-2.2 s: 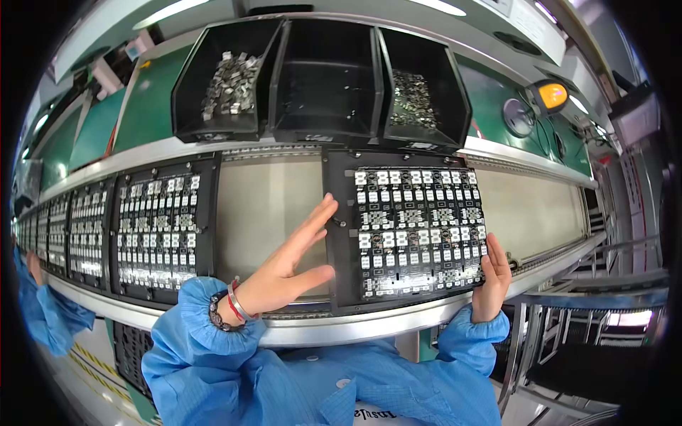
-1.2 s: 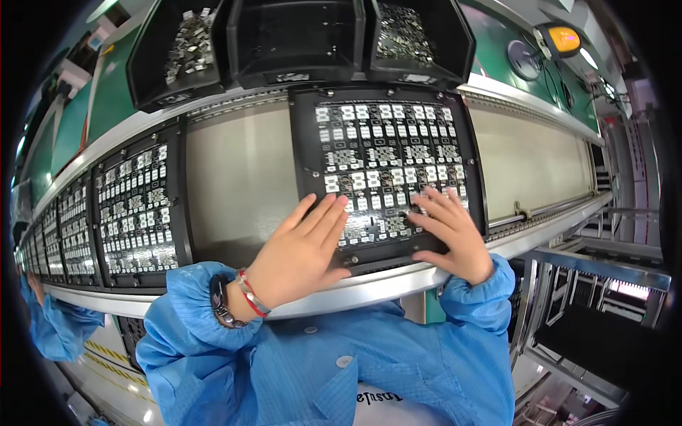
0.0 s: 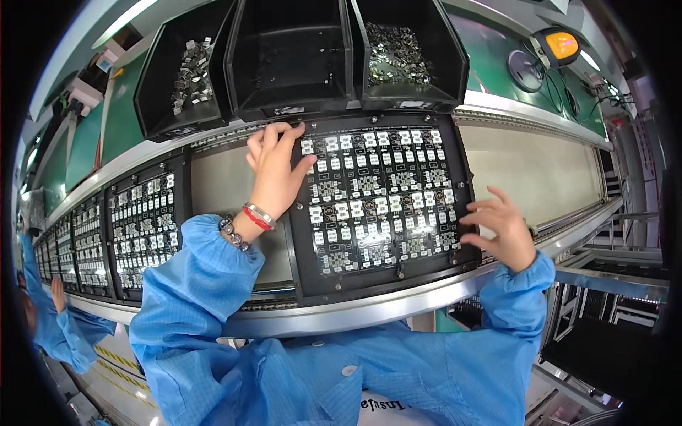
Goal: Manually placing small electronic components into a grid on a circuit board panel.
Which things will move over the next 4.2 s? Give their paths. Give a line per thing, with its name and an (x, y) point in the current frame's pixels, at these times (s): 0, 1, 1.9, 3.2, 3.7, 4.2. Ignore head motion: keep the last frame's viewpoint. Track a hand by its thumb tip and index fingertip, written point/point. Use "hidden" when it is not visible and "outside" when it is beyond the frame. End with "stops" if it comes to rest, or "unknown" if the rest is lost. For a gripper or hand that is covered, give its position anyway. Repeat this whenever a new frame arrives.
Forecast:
tiny metal component: hidden hidden hidden (396, 71) (311, 146) (316, 141)
left hand: (309, 160)/(303, 130) (279, 218)/(255, 166) (342, 289)/(358, 248) (327, 60)/(336, 51) (279, 159)/(291, 146) (279, 158)/(290, 152)
right hand: (463, 241)/(468, 223) (430, 127)/(434, 126) (435, 53)/(431, 56) (405, 71)/(399, 67) (338, 149)/(317, 145) (327, 147)/(317, 134)

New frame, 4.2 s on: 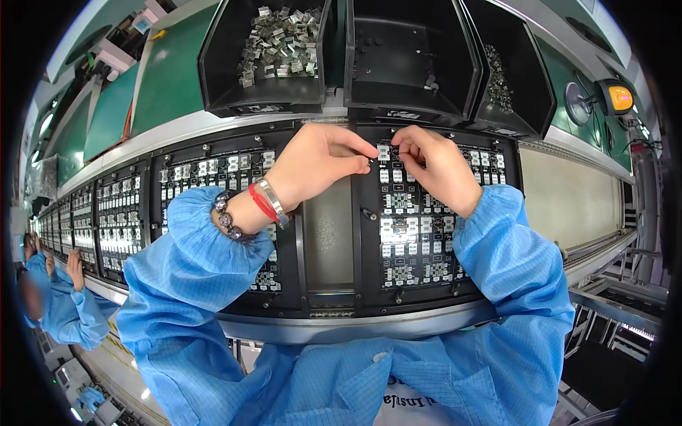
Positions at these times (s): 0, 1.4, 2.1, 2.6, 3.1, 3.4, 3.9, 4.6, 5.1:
small round black component: (373, 159) (389, 149) hidden hidden hidden hidden hidden (366, 159) (366, 159)
small round black component: hidden hidden hidden hidden hidden hidden hidden (318, 235) (339, 228)
tiny metal component: hidden hidden hidden hidden hidden hidden hidden (377, 200) (373, 230)
left hand: (364, 163)/(374, 157) (379, 158)/(398, 143) (384, 153)/(401, 145) (434, 87)/(432, 83) (461, 76)/(460, 72) (465, 70)/(465, 63) (478, 98)/(478, 98) (301, 229)/(313, 218) (325, 230)/(339, 212)
right hand: (405, 156)/(398, 142) (456, 126)/(457, 105) (511, 84)/(506, 69) (489, 96)/(484, 80) (513, 77)/(510, 68) (521, 78)/(516, 71) (529, 84)/(523, 78) (389, 205)/(380, 198) (384, 237)/(375, 224)

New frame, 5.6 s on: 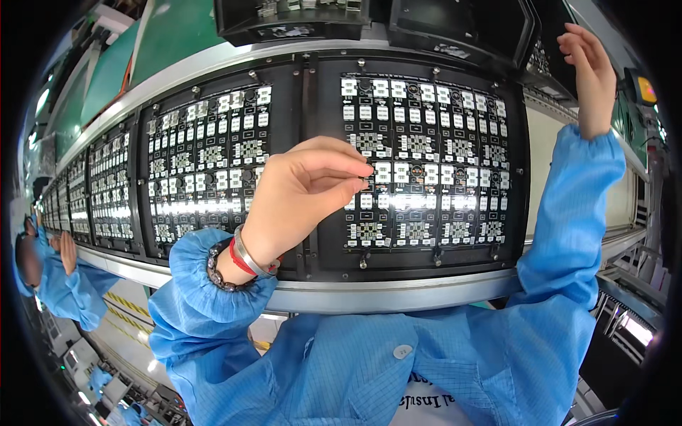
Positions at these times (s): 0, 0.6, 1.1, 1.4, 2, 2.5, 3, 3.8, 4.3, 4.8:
small round black component: (365, 179) (360, 169) (359, 169) (357, 171) (360, 169) hidden hidden (320, 170) stops
small round black component: hidden hidden hidden hidden hidden hidden hidden hidden (346, 78) (329, 105)
tiny metal component: hidden hidden hidden hidden hidden hidden (567, 48) (377, 84) hidden hidden
left hand: (357, 187)/(370, 171) (347, 180)/(359, 159) (349, 177)/(359, 161) (345, 177)/(354, 166) (335, 190)/(354, 172) (400, 118)/(435, 99) (426, 24)/(417, 16) (453, 40)/(457, 31) (340, 82)/(342, 82) (228, 240)/(231, 221)
right hand: (572, 40)/(564, 24) (517, 51)/(509, 40) (518, 48)/(511, 41) (519, 49)/(511, 39) (522, 50)/(510, 36) (535, 48)/(534, 44) (567, 59)/(566, 50) (393, 88)/(384, 78) (430, 73)/(422, 57) unknown

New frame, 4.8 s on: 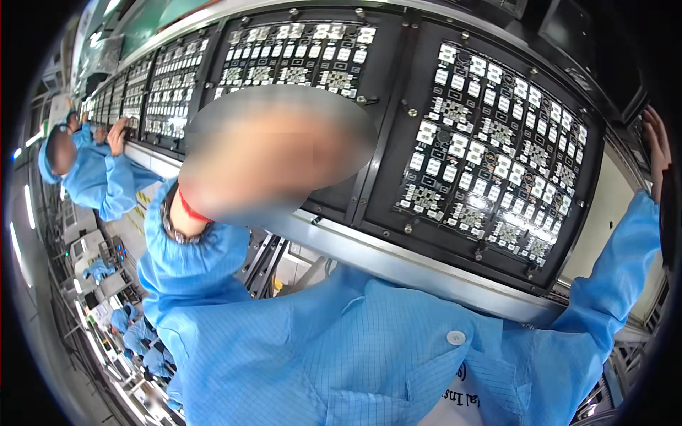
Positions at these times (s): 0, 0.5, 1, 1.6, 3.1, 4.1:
small round black component: (487, 84) (465, 106) (438, 133) (514, 74) hidden hidden
left hand: (325, 175)/(337, 156) (320, 226)/(315, 219) (415, 131)/(432, 120) (496, 71)/(513, 66) (601, 98)/(599, 88) (548, 27)/(556, 49)

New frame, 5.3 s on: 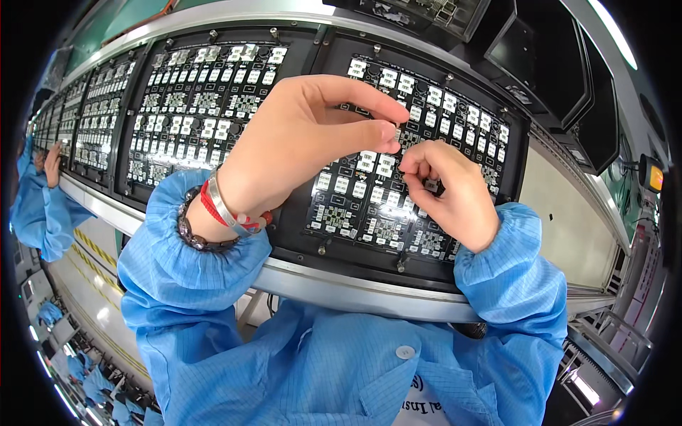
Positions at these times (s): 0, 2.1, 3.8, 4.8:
small round black component: (399, 133) (412, 169) hidden (379, 161)
left hand: (385, 135)/(399, 116) (379, 174)/(418, 164) (500, 152)/(507, 142) (384, 141)/(404, 111)
right hand: (412, 179)/(409, 168) (583, 119)/(581, 106) (572, 94)/(568, 81) (448, 103)/(444, 86)

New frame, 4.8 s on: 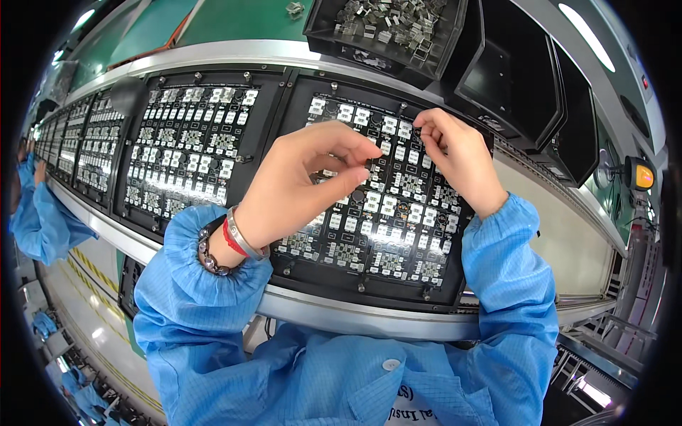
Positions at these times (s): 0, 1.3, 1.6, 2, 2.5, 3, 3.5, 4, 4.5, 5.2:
small round black component: (372, 163) (412, 126) (411, 128) (410, 128) hidden hidden hidden hidden hidden hidden
small round black component: hidden hidden hidden hidden hidden hidden hidden hidden (543, 96) (331, 133)
tiny metal component: hidden hidden hidden hidden hidden hidden (555, 130) (559, 137) (562, 139) (402, 157)
left hand: (362, 179)/(379, 152) (405, 128)/(412, 120) (405, 128)/(411, 120) (407, 129)/(411, 121) (402, 135)/(430, 120) (499, 92)/(499, 90) (501, 89)/(501, 88) (499, 99)/(501, 96) (537, 90)/(541, 83) (321, 140)/(331, 123)
right hand: (425, 137)/(421, 121) (600, 140)/(603, 124) (606, 141)/(608, 126) (607, 143)/(611, 127) (566, 127)/(566, 114) (534, 125)/(532, 118) (559, 132)/(558, 127) (564, 139)/(563, 134) (563, 143)/(564, 135) (412, 163)/(407, 151)

